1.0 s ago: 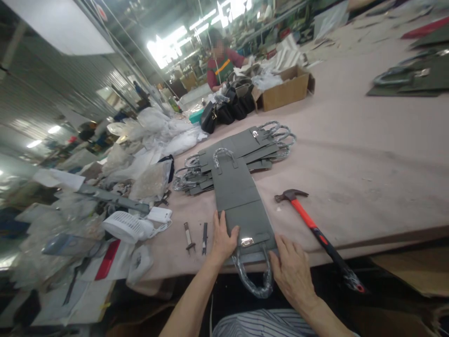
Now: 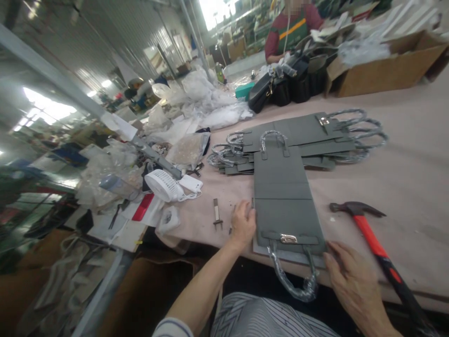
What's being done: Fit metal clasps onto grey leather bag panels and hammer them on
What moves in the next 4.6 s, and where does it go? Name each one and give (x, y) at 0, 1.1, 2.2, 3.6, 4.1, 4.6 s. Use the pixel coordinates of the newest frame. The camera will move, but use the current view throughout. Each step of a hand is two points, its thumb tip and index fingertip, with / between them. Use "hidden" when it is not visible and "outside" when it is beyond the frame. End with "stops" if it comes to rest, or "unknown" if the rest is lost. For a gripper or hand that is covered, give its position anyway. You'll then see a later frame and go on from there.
silver two-pronged punch: (217, 213) (234, 223) (241, 234) (246, 229) (256, 229) (258, 226)
left hand: (248, 210)/(249, 202) (242, 226)/(240, 222) (253, 235)/(253, 234) (258, 233)/(260, 232) (262, 235)/(264, 233) (263, 234)/(266, 232)
right hand: (324, 252)/(323, 240) (270, 251)/(270, 231) (270, 254)/(270, 235) (284, 254)/(281, 244) (310, 246)/(307, 241) (377, 265)/(383, 264)

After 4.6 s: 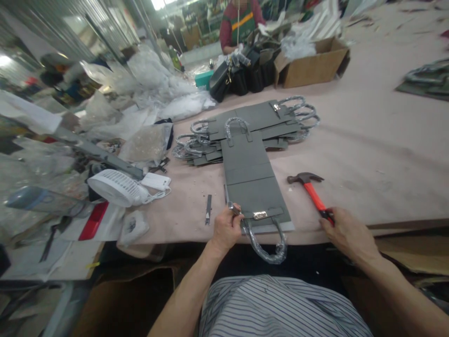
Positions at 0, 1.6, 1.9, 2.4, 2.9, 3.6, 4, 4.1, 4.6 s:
red and black claw hammer: (325, 213) (298, 232) (336, 229) (333, 210) (330, 214) stops
silver two-pronged punch: (234, 208) (239, 212) (240, 211) (239, 212) (239, 213) (221, 209) (225, 204) (224, 200) (261, 206)
left hand: (239, 214)/(242, 211) (241, 216)/(244, 216) (241, 216)/(244, 215) (241, 216)/(245, 213) (242, 217)/(244, 213) (233, 213)/(233, 211) (237, 211)/(237, 209) (241, 206)/(238, 205) (275, 209)/(273, 208)
right hand: (323, 216)/(327, 215) (301, 234)/(319, 241) (312, 226)/(318, 236) (329, 209)/(334, 220) (285, 219)/(281, 210) (285, 220)/(282, 212) (284, 221)/(281, 211) (285, 220)/(282, 211) (285, 219)/(288, 211)

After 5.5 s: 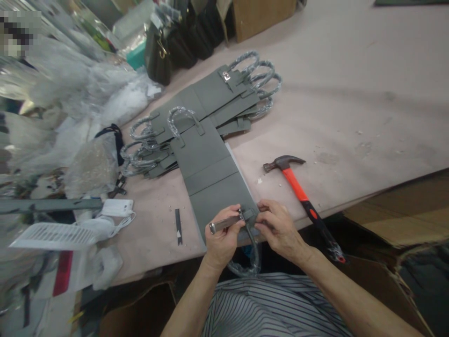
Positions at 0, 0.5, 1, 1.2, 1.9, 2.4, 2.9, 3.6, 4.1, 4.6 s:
red and black claw hammer: (304, 199) (304, 199) (304, 199) (304, 199) (304, 199) (304, 199) (304, 199) (305, 203) (419, 256) (335, 247)
silver two-pronged punch: (227, 223) (228, 224) (228, 221) (228, 221) (234, 225) (234, 229) (234, 222) (240, 212) (246, 208) (244, 211)
left hand: (241, 220)/(240, 218) (242, 221)/(241, 217) (241, 219)/(239, 215) (242, 219)/(240, 215) (245, 220)/(247, 219) (243, 221)/(247, 221) (244, 217)/(247, 216) (246, 217)/(249, 214) stops
right hand: (258, 222)/(258, 223) (263, 224)/(251, 222) (262, 222)/(249, 219) (267, 226)/(250, 221) (268, 229)/(251, 221) (269, 230)/(252, 222) (268, 229)/(251, 222) (300, 206)/(303, 202) (357, 254)/(353, 246) (330, 263)/(348, 266)

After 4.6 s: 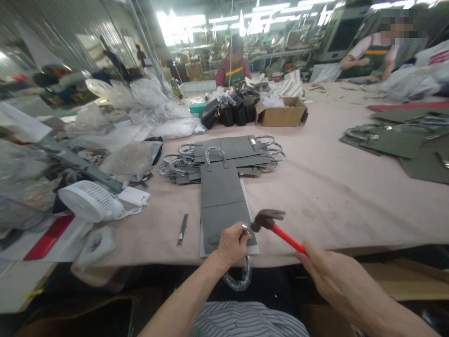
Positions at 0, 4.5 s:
silver two-pronged punch: (245, 230) (162, 221)

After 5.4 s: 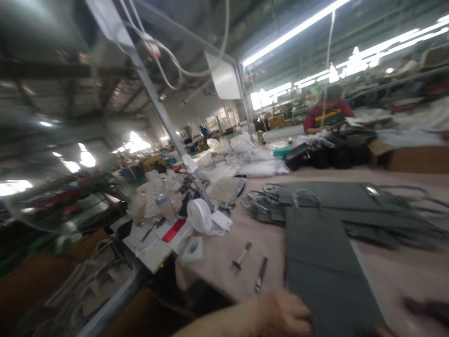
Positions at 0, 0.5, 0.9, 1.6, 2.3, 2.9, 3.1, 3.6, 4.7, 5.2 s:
dark flat metal punch: (261, 274) (261, 274) (261, 274) (261, 274) (261, 274) (254, 267) (256, 276) (248, 281) (302, 303) (307, 306)
left hand: (301, 333)/(293, 327) (293, 325)/(312, 330) (263, 274)/(263, 271) (261, 270)/(258, 270) (262, 276)/(255, 273) (263, 273)/(256, 265) (264, 283)/(259, 274) (257, 287)/(253, 283) (318, 314)/(313, 308) (323, 318)/(321, 315)

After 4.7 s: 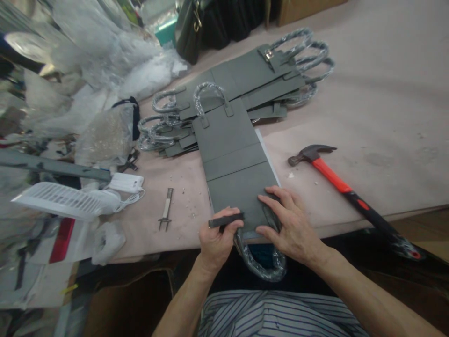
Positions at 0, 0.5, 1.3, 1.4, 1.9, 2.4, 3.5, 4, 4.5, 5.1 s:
red and black claw hammer: (345, 190) (345, 190) (345, 190) (345, 190) (345, 190) (345, 190) (357, 214) (374, 237) (406, 276) (340, 193)
dark flat metal punch: (226, 220) (230, 218) (232, 217) (232, 218) (234, 215) (235, 217) (246, 214) (247, 210) (247, 211) (241, 216)
left hand: (240, 220)/(236, 214) (244, 218)/(242, 215) (245, 217)/(243, 215) (246, 218)/(244, 216) (244, 218)/(243, 212) (245, 217)/(245, 215) (249, 217)/(251, 216) stops
right hand: (257, 225)/(260, 198) (258, 225)/(260, 198) (258, 224)/(259, 198) (258, 224)/(259, 199) (259, 225)/(260, 198) (260, 225)/(260, 198) (346, 210)/(349, 220) unknown

